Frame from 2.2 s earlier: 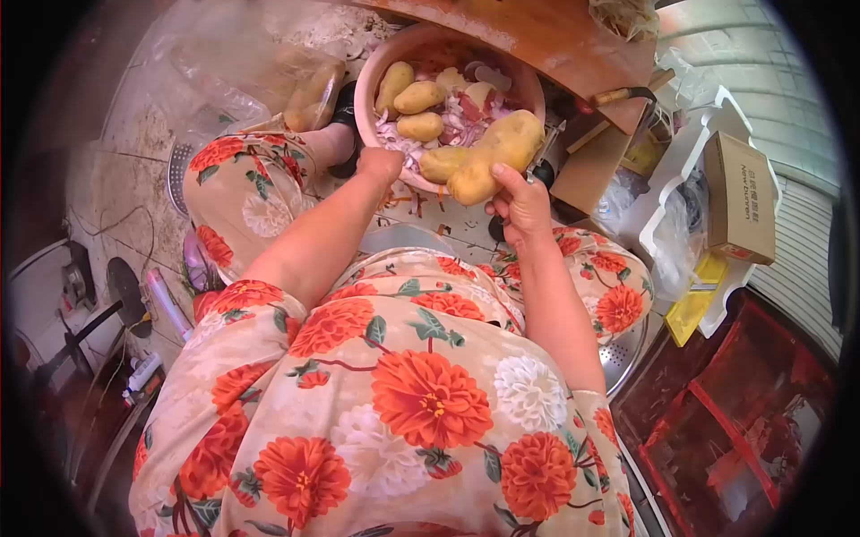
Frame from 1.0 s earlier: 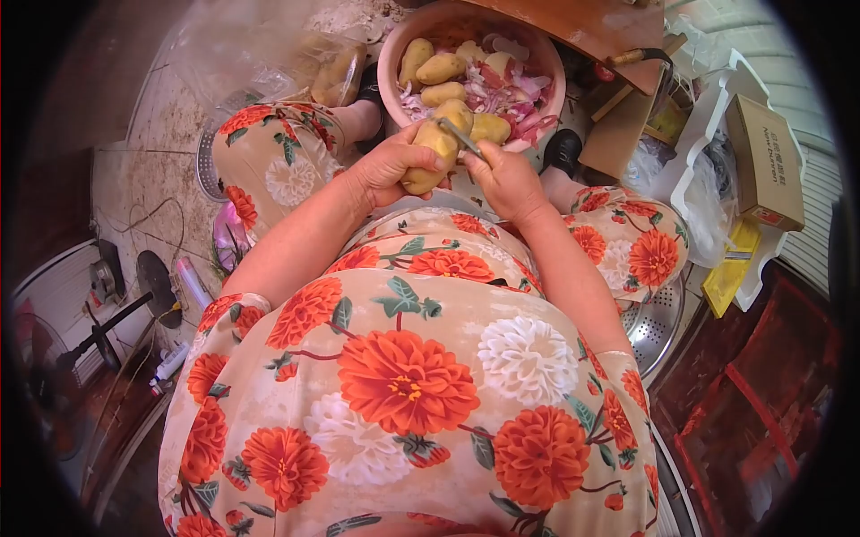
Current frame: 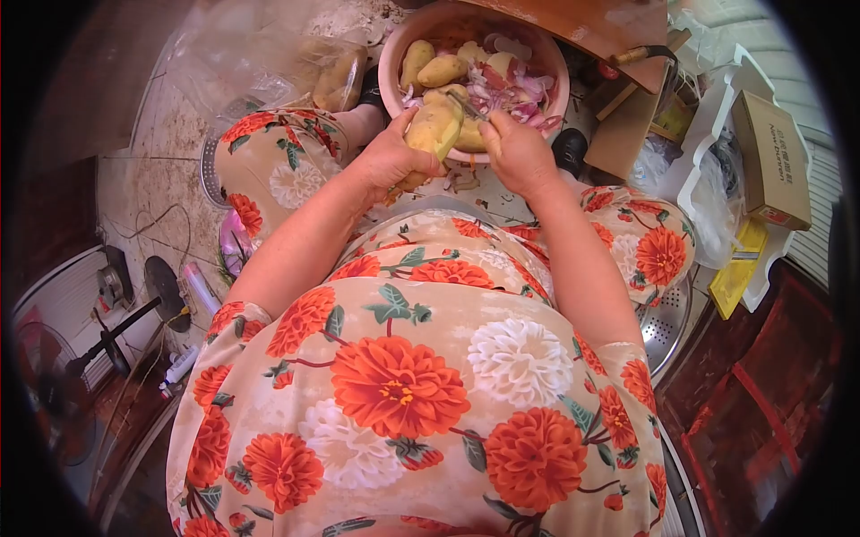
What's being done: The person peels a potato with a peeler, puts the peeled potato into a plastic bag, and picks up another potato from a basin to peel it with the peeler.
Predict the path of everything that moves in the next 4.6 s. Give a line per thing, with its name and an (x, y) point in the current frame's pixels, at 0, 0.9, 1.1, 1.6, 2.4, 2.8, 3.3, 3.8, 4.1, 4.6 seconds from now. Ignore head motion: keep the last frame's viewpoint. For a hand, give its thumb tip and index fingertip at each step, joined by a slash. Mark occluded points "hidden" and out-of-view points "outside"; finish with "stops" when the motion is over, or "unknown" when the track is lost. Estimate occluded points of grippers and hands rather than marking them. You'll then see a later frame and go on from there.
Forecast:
large oblong potato: (429, 138) (447, 149) (439, 141) (443, 139) (446, 146) (442, 145) (441, 156) (448, 148) (438, 147) (452, 147)
metal vegetable peeler: (470, 110) (507, 119) (464, 129) (482, 115) (467, 135) (483, 117) (507, 94) (468, 136) (514, 104) (511, 120)
left hand: (442, 169)/(430, 114) (439, 192)/(436, 125) (445, 185)/(428, 124) (441, 183)/(431, 127) (443, 157)/(453, 145) (441, 158)/(449, 129) (439, 169)/(442, 134) (449, 168)/(458, 130) (435, 159)/(450, 131) (446, 158)/(461, 137)
right hand: (482, 127)/(492, 123) (508, 126)/(519, 132) (476, 147)/(487, 147) (491, 132)/(499, 133) (476, 157)/(486, 154) (492, 136)/(500, 139) (516, 119)/(524, 123) (484, 156)/(492, 155) (511, 127)/(512, 131) (514, 126)/(519, 129)

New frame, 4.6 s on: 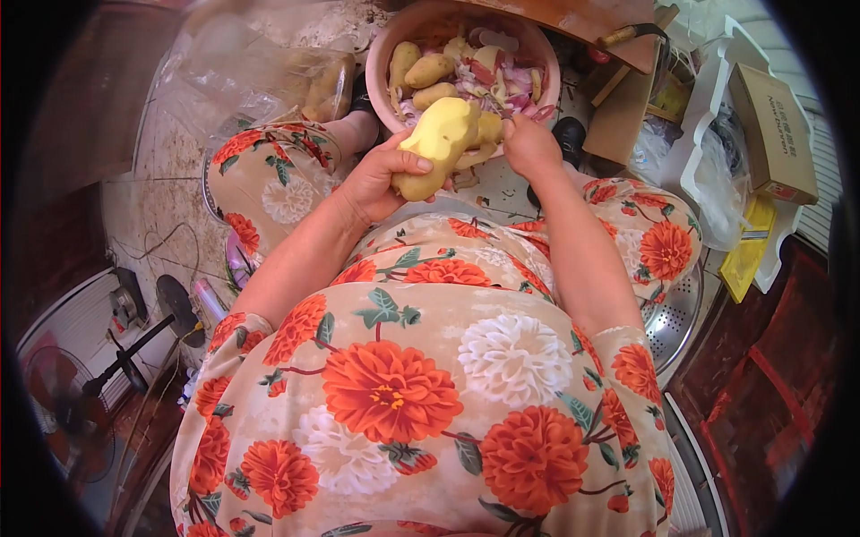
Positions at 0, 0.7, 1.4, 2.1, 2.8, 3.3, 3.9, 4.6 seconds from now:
metal vegetable peeler: (499, 113) (492, 111) (503, 102) (485, 94) (495, 93) (467, 122) (495, 122) (456, 136)
left hand: (429, 160)/(445, 136) (430, 162)/(440, 130) (432, 168)/(436, 123) (425, 165)/(427, 129) (445, 172)/(444, 111) (442, 177)/(428, 126) (433, 181)/(426, 130) (419, 173)/(424, 124)
right hand: (502, 119)/(508, 121) (497, 124)/(505, 126) (505, 119)/(515, 127) (501, 113)/(508, 119) (494, 110)/(478, 121) (480, 144)/(492, 139) (495, 137)/(507, 142) (471, 158)/(483, 161)

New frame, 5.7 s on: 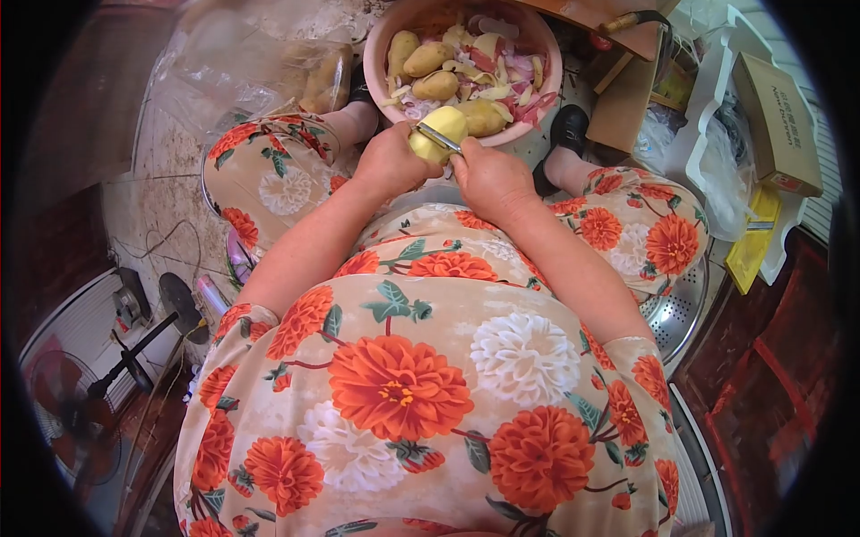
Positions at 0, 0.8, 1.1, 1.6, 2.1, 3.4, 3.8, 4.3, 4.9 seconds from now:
large oblong potato: (438, 136) (431, 143) (432, 137) (421, 142) (433, 153) (430, 150) stops
metal vegetable peeler: (442, 140) (498, 89) (446, 134) (491, 93) (465, 120) (465, 116) (484, 103) (466, 104) (463, 119)
left hand: (433, 172)/(417, 135) (438, 155)/(426, 121) (437, 138)/(436, 111) (425, 152)/(436, 114) (439, 159)/(453, 124) (434, 158)/(450, 141) (438, 172)/(440, 116) (435, 177)/(436, 112) (431, 183)/(428, 113)
right hand: (457, 158)/(472, 158) (513, 117)/(520, 117) (459, 158)/(475, 157) (497, 112)/(507, 120) (477, 138)/(489, 139) (479, 136)/(489, 137) (490, 113)/(498, 120) (475, 123)/(484, 128) (472, 135)/(484, 139)

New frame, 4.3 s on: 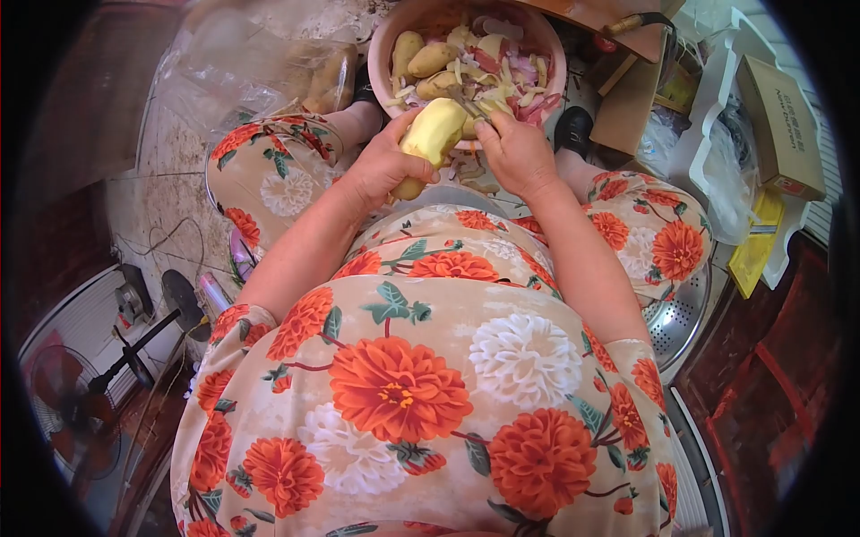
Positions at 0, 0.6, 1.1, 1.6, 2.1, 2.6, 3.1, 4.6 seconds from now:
large oblong potato: (429, 144) (433, 147) (433, 144) (423, 149) (431, 168) (431, 173) (427, 142) (423, 138)
metal vegetable peeler: (470, 106) (467, 121) (486, 110) (497, 100) (501, 86) (514, 105) (457, 114) (434, 141)
left hand: (438, 179)/(440, 114) (435, 185)/(431, 115) (433, 189)/(433, 112) (426, 184)/(430, 114) (433, 211)/(438, 123) (427, 207)/(448, 138) (440, 156)/(442, 112) (435, 161)/(431, 105)
right hand: (478, 125)/(488, 130) (476, 137)/(487, 141) (488, 126)/(498, 132) (503, 121)/(513, 126) (511, 110)/(520, 117) (516, 117)/(522, 124) (473, 136)/(487, 135) (448, 160)/(461, 161)

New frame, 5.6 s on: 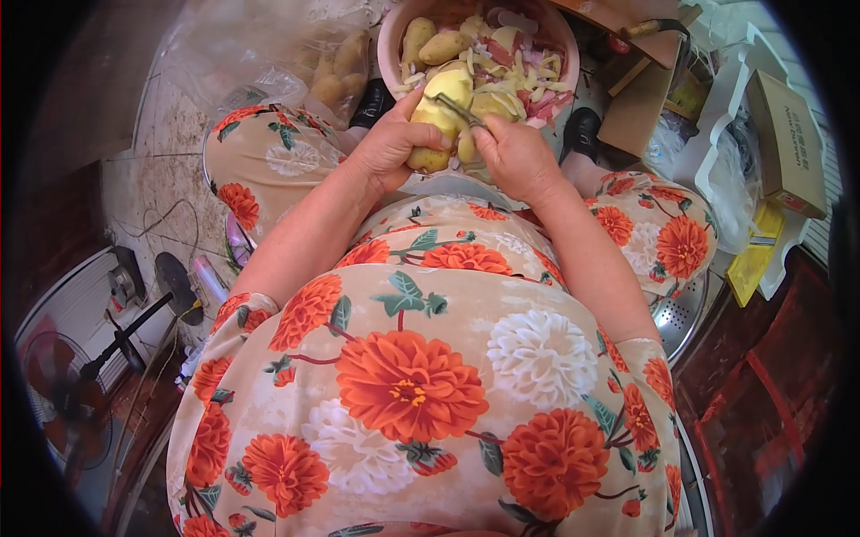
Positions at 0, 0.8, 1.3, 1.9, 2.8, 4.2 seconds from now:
metal vegetable peeler: (461, 111) (456, 119) (527, 63) (483, 68) (515, 75) (474, 85)
left hand: (445, 143)/(449, 90) (448, 134)/(450, 85) (445, 155)/(453, 95) (448, 124)/(446, 79) (434, 137)/(447, 99) (448, 136)/(446, 87)
right hand: (472, 139)/(482, 142) (471, 140)/(482, 145) (526, 88)/(535, 99) (493, 89)/(500, 91) (513, 94)/(520, 103) (487, 102)/(500, 109)

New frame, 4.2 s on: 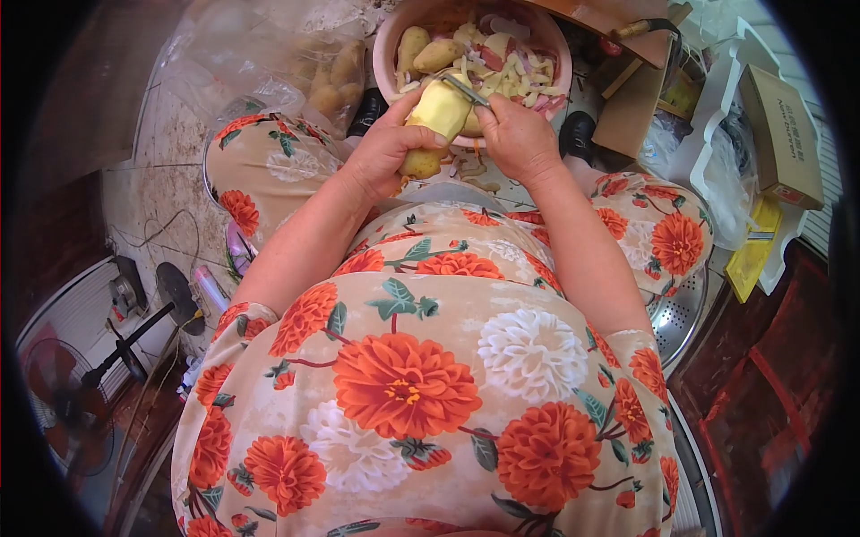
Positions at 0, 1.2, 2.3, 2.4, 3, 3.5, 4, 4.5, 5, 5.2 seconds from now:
large oblong potato: (434, 125) (438, 129) (435, 129) (435, 126) (431, 129) (434, 130) (445, 132) (450, 142) (437, 146) (433, 132)
metal vegetable peeler: (466, 91) (449, 131) (506, 73) (480, 93) (480, 98) (516, 93) (513, 97) (490, 89) (483, 108) (494, 88)
left hand: (441, 142)/(439, 94) (443, 139)/(448, 102) (438, 149)/(442, 100) (441, 145)/(437, 96) (433, 142)/(439, 104) (425, 140)/(447, 112) (419, 134)/(460, 124) (471, 182)/(466, 105) (446, 168)/(450, 122) (440, 172)/(448, 119)
right hand: (480, 108)/(492, 114) (465, 149)/(478, 146) (509, 94)/(520, 101) (487, 114)/(498, 118) (489, 119)/(499, 123) (512, 103)/(521, 109) (504, 110)/(512, 118) (486, 107)/(477, 118) (495, 128)/(507, 134) (503, 112)/(513, 118)

